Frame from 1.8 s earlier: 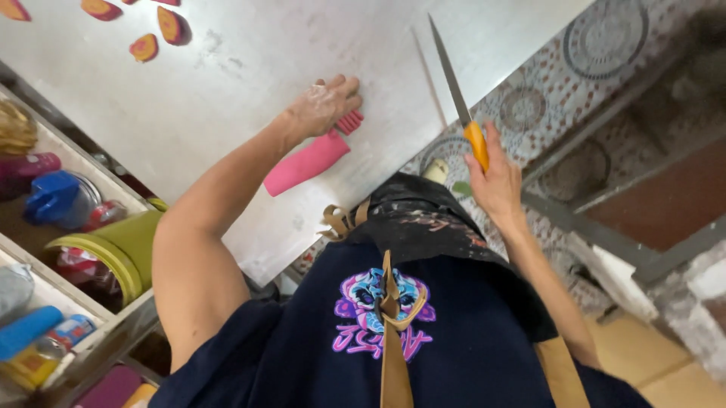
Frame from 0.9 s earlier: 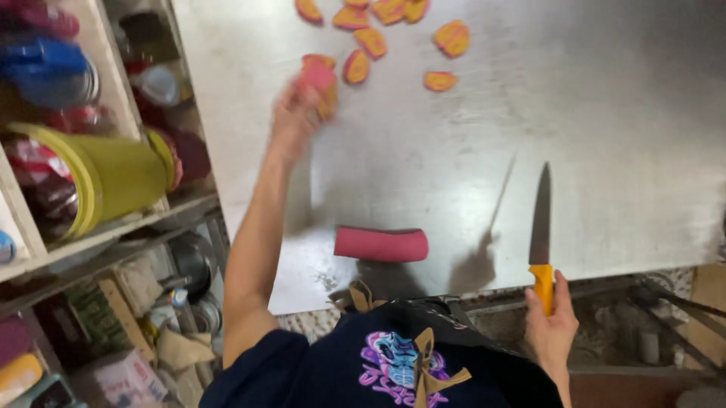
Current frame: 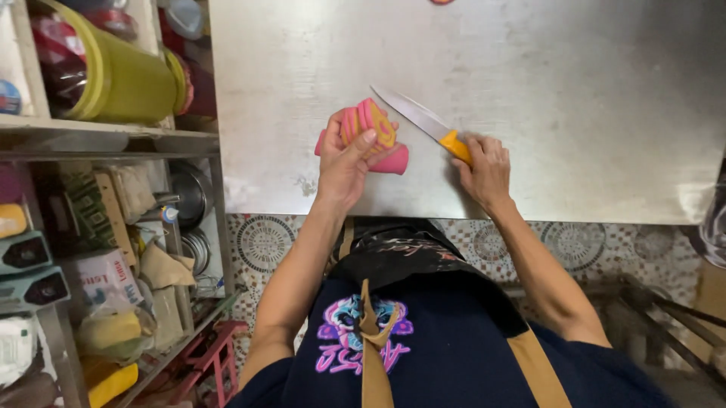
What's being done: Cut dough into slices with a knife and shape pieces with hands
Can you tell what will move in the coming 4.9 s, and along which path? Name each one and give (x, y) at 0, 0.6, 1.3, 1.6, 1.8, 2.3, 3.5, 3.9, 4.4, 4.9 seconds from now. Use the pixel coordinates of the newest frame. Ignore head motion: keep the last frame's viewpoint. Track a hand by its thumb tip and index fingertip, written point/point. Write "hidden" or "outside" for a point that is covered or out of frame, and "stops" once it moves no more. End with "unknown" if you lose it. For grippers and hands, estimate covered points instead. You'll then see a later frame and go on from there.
stack of pink and yellow dough slices: (368, 125) (344, 154) (352, 153) (355, 134) (363, 109) (346, 86) (339, 128) (358, 126) (335, 125) (335, 123)
pink and yellow dough slice: hidden hidden (390, 132) (392, 123) (401, 106) (424, 85) hidden hidden hidden hidden
pink and yellow dough slice: hidden hidden hidden hidden hidden hidden hidden hidden (414, 126) outside
left hand: (375, 132)/(361, 110) (352, 171)/(346, 133) (353, 158)/(342, 144) (364, 133)/(349, 117) (389, 116)/(362, 90) (363, 90)/(337, 68) (343, 137)/(338, 122) (359, 112)/(360, 103) (326, 117)/(331, 108) (321, 114)/(329, 102)
right hand: (451, 161)/(464, 139) (357, 180)/(361, 134) (383, 135)/(385, 125) (384, 135)/(386, 113) (384, 114)/(393, 94) (409, 90)/(421, 74) (343, 143)/(346, 110) (368, 132)/(376, 118) (408, 119)/(410, 108) outside

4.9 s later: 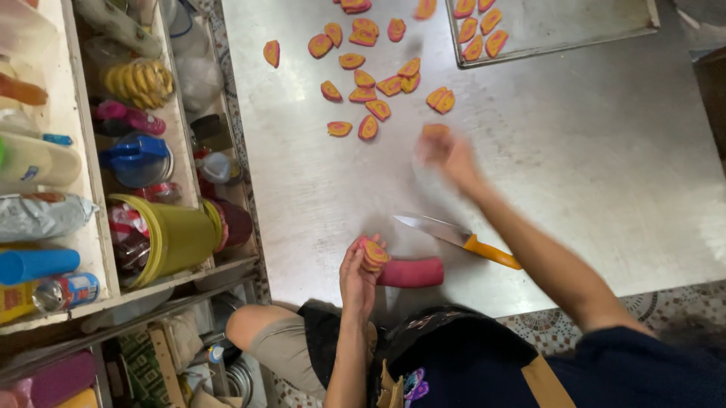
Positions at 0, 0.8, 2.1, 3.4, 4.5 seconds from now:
stack of pink and yellow dough slices: (373, 254) (382, 262) (367, 252) (369, 263) (350, 267)
left hand: (360, 249)/(364, 236) (378, 264)/(373, 245) (365, 258)/(350, 241) (366, 267)/(361, 251) (356, 270)/(341, 252)
right hand: (426, 144)/(424, 136) (388, 265)/(384, 242) (375, 263)/(380, 240) (375, 275)/(379, 256) (413, 267)/(411, 254)

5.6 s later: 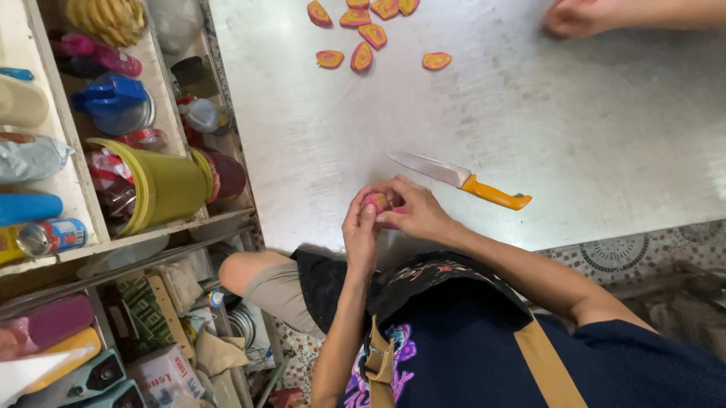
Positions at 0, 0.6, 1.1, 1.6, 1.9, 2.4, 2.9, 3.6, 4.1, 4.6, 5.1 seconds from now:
left hand: (370, 204)/(368, 186) (374, 204)/(377, 193) (381, 208)/(371, 202) (377, 214)/(369, 205) (375, 211)/(372, 206) (373, 209)/(366, 195) (362, 220)/(354, 204) (367, 211)/(357, 194) (360, 209)/(352, 193) (372, 204)/(371, 192) (375, 206)/(369, 194)
right hand: (374, 222)/(376, 191) (385, 220)/(388, 199) (383, 215)/(378, 203) (372, 226)/(380, 211) (376, 225)/(385, 206) (374, 223)/(379, 195) (364, 231)/(364, 204) (369, 222)/(369, 198) (374, 212)/(366, 194) (394, 208)/(376, 193) (389, 202)/(385, 190)

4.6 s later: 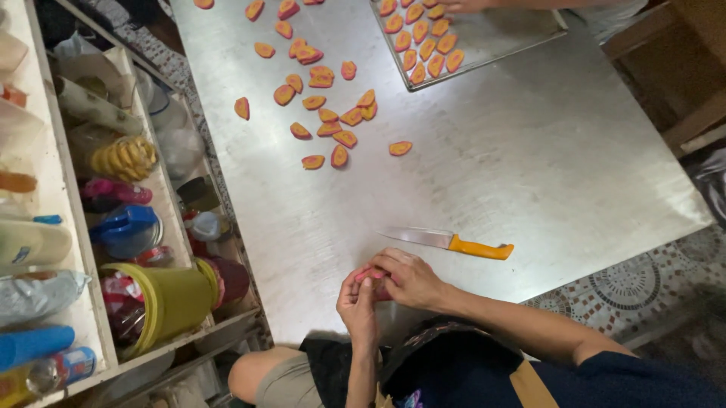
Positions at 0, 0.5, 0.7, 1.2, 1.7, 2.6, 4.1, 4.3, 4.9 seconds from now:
stack of pink and yellow dough slices: (369, 275) (374, 277) (375, 275) (376, 274) (369, 287) (358, 305) (397, 290) (400, 293) (358, 277)
left hand: (368, 278)/(365, 267) (373, 280)/(365, 270) (369, 281)/(361, 270) (378, 276)/(364, 269) (376, 290)/(358, 276) (357, 305)/(347, 300) (396, 297)/(389, 278) (397, 297)/(384, 273) (311, 262)/(351, 223)
right hand: (388, 278)/(369, 266) (383, 273)/(377, 263) (382, 274)/(382, 268) (391, 275)/(379, 266) (377, 293)/(366, 279) (420, 273)/(414, 271) (394, 307)/(384, 286) (397, 298)/(389, 285) (364, 245)/(360, 228)

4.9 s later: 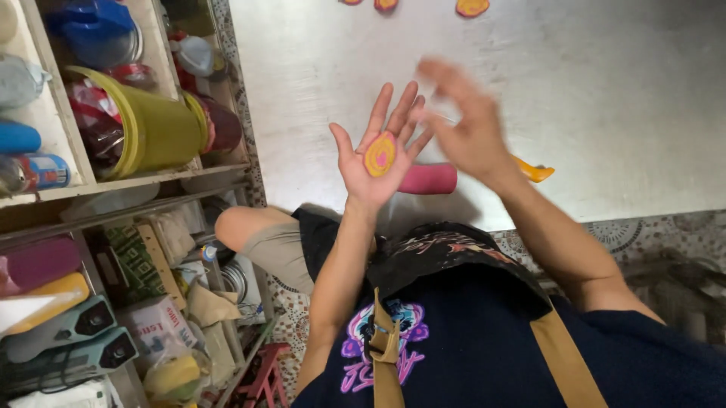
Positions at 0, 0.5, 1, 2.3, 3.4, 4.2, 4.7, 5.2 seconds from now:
stack of pink and yellow dough slices: (380, 155) hidden hidden (378, 198) (390, 177) (420, 176) outside hidden
left hand: (329, 122)/(388, 84) (346, 109)/(416, 77) (349, 125)/(404, 107) (332, 165)/(377, 140) (329, 152)/(381, 115) (348, 151)/(382, 130) (337, 160)/(348, 145) (346, 158)/(352, 147)
right hand: (406, 116)/(409, 91) (341, 187)/(326, 103) (353, 179)/(338, 101) (380, 208)/(384, 194) (407, 165)/(402, 127) (408, 187)/(410, 167) outside (462, 63)/(463, 55)

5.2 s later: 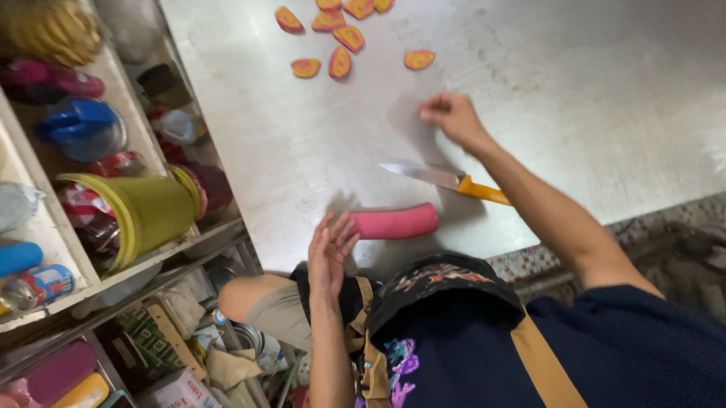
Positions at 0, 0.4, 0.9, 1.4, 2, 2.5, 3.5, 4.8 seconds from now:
pink and yellow dough slice: (420, 59) (415, 59) (436, 76) (436, 72) (435, 67) (433, 69) hidden hidden
pink and yellow dough slice: (305, 68) (305, 68) (305, 68) (305, 68) (316, 84) (324, 124) (326, 127) (297, 103)
left hand: (329, 228)/(335, 213) (324, 221)/(328, 208) (329, 200)/(334, 190) (316, 132)/(318, 125) (314, 82)/(306, 81) (318, 76)/(283, 56) (323, 124)/(317, 118) (303, 102)/(298, 97)
right hand: (422, 116)/(422, 109) (416, 63)/(418, 57) (424, 45)/(442, 21) (387, 47)/(406, 14) (439, 72)/(429, 49) (444, 77)/(445, 77) (392, 129)/(387, 113) (380, 116)/(384, 109)

